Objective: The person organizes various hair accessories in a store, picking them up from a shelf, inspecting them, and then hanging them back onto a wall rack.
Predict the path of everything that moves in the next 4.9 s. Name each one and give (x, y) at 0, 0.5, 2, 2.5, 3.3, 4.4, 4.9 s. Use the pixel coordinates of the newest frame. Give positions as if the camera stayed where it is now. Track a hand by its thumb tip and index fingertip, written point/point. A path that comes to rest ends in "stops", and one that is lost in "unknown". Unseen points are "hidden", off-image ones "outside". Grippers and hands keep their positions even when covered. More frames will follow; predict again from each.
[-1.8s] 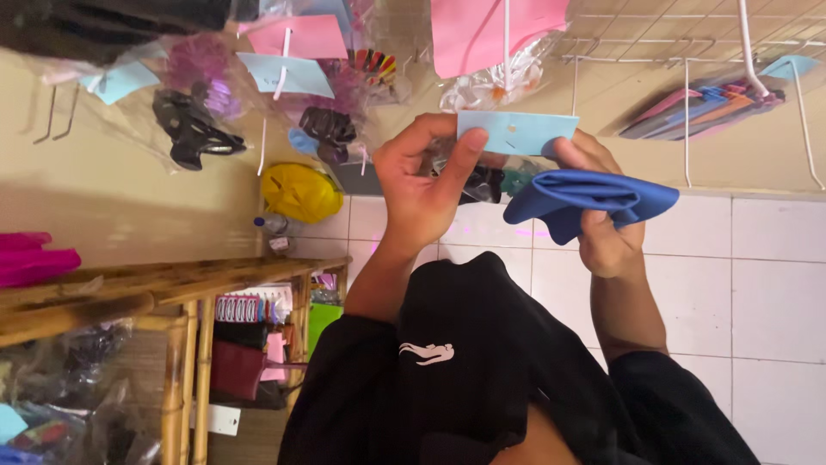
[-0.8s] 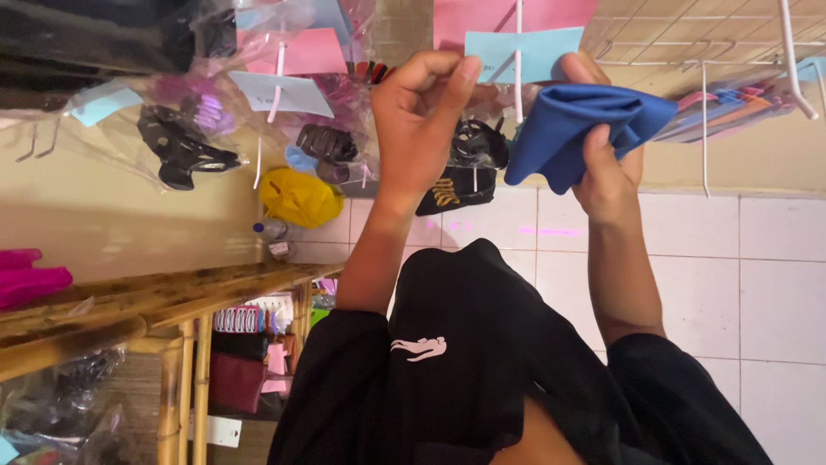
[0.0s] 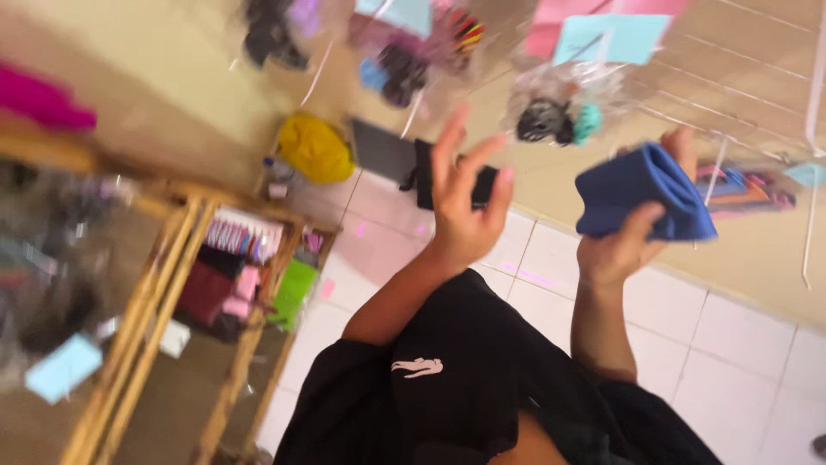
folded blue cloth: (641, 196) (456, 286) outside (190, 425) (474, 367) (456, 436) (459, 400)
packet with large black claw clip: hidden hidden outside (87, 445) (403, 327) (457, 354) (463, 333)
left hand: (508, 167)/(498, 136) (405, 341)/(400, 326) outside outside (344, 322)/(379, 298) (415, 313)/(466, 313) (420, 300)/(463, 287)
right hand: (644, 212)/(673, 151) (458, 276)/(445, 262) outside (177, 410)/(169, 388) (474, 363)/(462, 333) (456, 441)/(445, 408) (472, 398)/(462, 370)

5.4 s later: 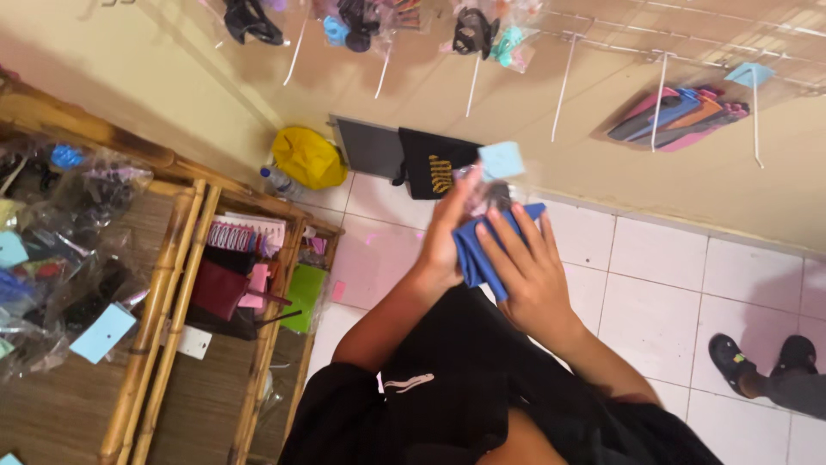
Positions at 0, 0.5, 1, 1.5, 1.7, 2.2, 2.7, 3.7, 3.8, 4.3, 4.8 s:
folded blue cloth: (494, 249) (572, 214) (515, 309) (506, 291) (496, 285) (524, 285) (598, 236) (518, 234) (506, 251) (575, 257) (486, 282)
packet with large black claw clip: (494, 191) (487, 202) (491, 217) (487, 201) (478, 192) (488, 201) (478, 216) (494, 235) (496, 223) (501, 236) (493, 214)
left hand: (461, 182)/(490, 167) (449, 183)/(472, 157) (440, 177)/(486, 151) (437, 184)/(466, 146) (402, 181)/(429, 139) (420, 211)/(454, 167) (432, 209)/(466, 179) (473, 210)/(518, 201) (466, 203)/(511, 191) (469, 196)/(512, 182) (464, 173)/(507, 162)
right hand: (499, 269)/(485, 225) (574, 235)/(570, 198) (518, 330)/(501, 292) (502, 310)/(489, 271) (520, 295)/(495, 267) (543, 289)/(512, 247) (585, 231)/(610, 192) (510, 257)/(522, 208) (497, 270)/(493, 224) (564, 257)/(560, 222) (484, 306)/(465, 270)

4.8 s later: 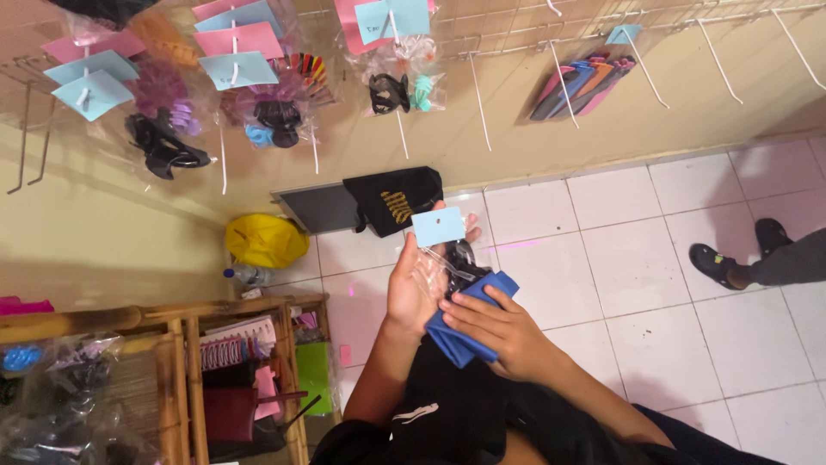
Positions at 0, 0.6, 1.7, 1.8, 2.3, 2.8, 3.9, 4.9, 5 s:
folded blue cloth: (471, 319) (482, 295) (591, 293) (592, 290) (568, 274) (502, 298) (436, 347) (515, 228) (464, 250)
packet with large black claw clip: (452, 256) (470, 245) (525, 240) (522, 242) (490, 290) (426, 346) (355, 326) (446, 257) (453, 267)
left hand: (411, 230)/(446, 203) (437, 228)/(468, 199) (453, 211)/(479, 163) (452, 215)/(476, 167) (411, 277)/(436, 226) (354, 361)/(358, 305) (292, 347)/(292, 299) (409, 250)/(431, 235) (429, 246)/(450, 232)
right hand: (478, 341)/(448, 317) (477, 312)/(464, 271) (590, 281)/(577, 266) (591, 277)/(577, 262) (579, 270)/(531, 267) (508, 306)/(461, 290) (462, 337)/(450, 337) (503, 234)/(508, 190) (465, 260)/(450, 228)

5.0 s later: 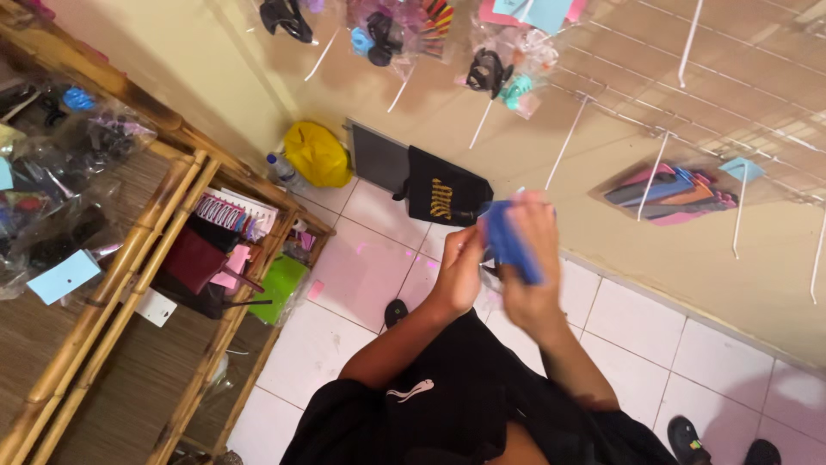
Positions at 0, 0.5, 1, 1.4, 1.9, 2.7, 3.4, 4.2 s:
folded blue cloth: (511, 242) (592, 278) (597, 193) (584, 97) (577, 60) (467, 193) (256, 319) (95, 370)
packet with large black claw clip: (490, 252) (495, 224) (519, 176) (521, 103) (521, 78) (487, 94) stops
left hand: (478, 223)/(504, 224) (476, 190)/(500, 190) (527, 122)/(527, 119) (542, 17)/(537, 16) outside (454, 214)/(434, 166) (227, 352)/(206, 351) (55, 410)/(42, 417)
right hand: (505, 252)/(513, 213) (591, 269)/(572, 239) (591, 188)/(593, 158) (582, 93)/(590, 52) (575, 54)/(587, 15) (481, 195)/(471, 170) (270, 320)/(251, 303) (108, 365)/(100, 361)

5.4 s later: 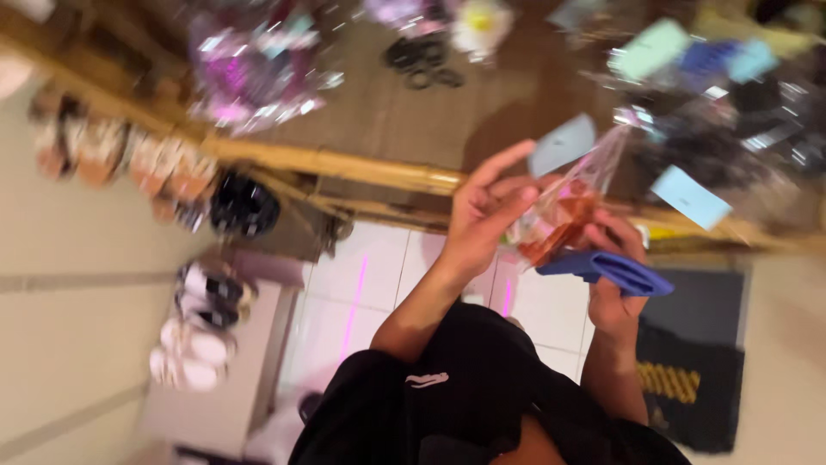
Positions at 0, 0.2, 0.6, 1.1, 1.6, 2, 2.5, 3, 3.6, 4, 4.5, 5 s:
folded blue cloth: (607, 273) (649, 311) (722, 433) outside outside outside outside outside outside outside outside outside
packet with orange hair clip: (563, 204) (584, 227) (702, 353) outside outside outside outside outside outside outside outside outside
left hand: (533, 196)/(528, 148) (581, 211)/(563, 148) (801, 360)/(825, 293) outside outside outside outside outside outside outside outside outside
right hand: (600, 274)/(598, 222) (653, 315)/(667, 256) (771, 464)/(755, 409) outside outside outside outside outside outside outside outside outside

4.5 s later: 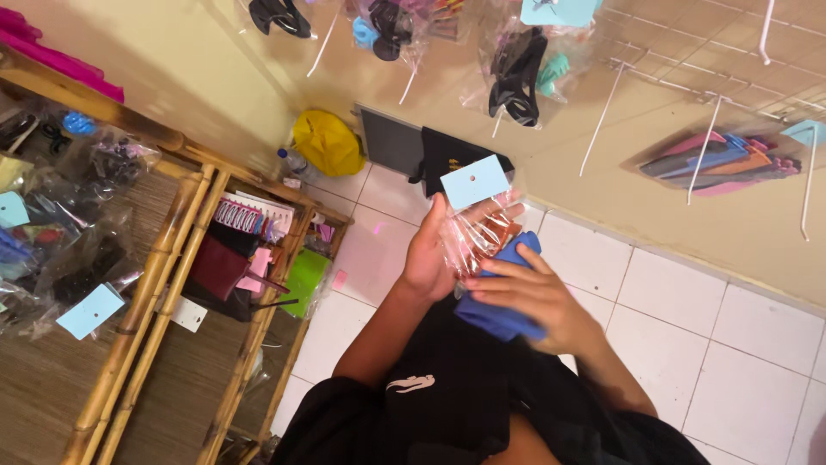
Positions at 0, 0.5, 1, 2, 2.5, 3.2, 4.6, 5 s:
folded blue cloth: (502, 294) (471, 296) (530, 255) (430, 291) (431, 274) (501, 191) (436, 278) (431, 280)
packet with orange hair clip: (483, 226) (471, 229) (481, 255) (413, 185) (424, 173) (408, 205) (385, 232) (421, 224)
left hand: (434, 193)/(494, 182) (435, 211)/(490, 205) (446, 215)/(485, 195) (355, 162)/(394, 129) (336, 137)/(392, 109) (376, 179)/(415, 171) (337, 191)/(401, 193) (383, 199)/(441, 199)
right hand: (506, 325)/(481, 296) (468, 307)/(448, 280) (525, 258)/(522, 224) (452, 301)/(421, 278) (435, 257)/(428, 236) (485, 184)/(502, 151) (438, 296)/(411, 270) (434, 290)/(417, 260)

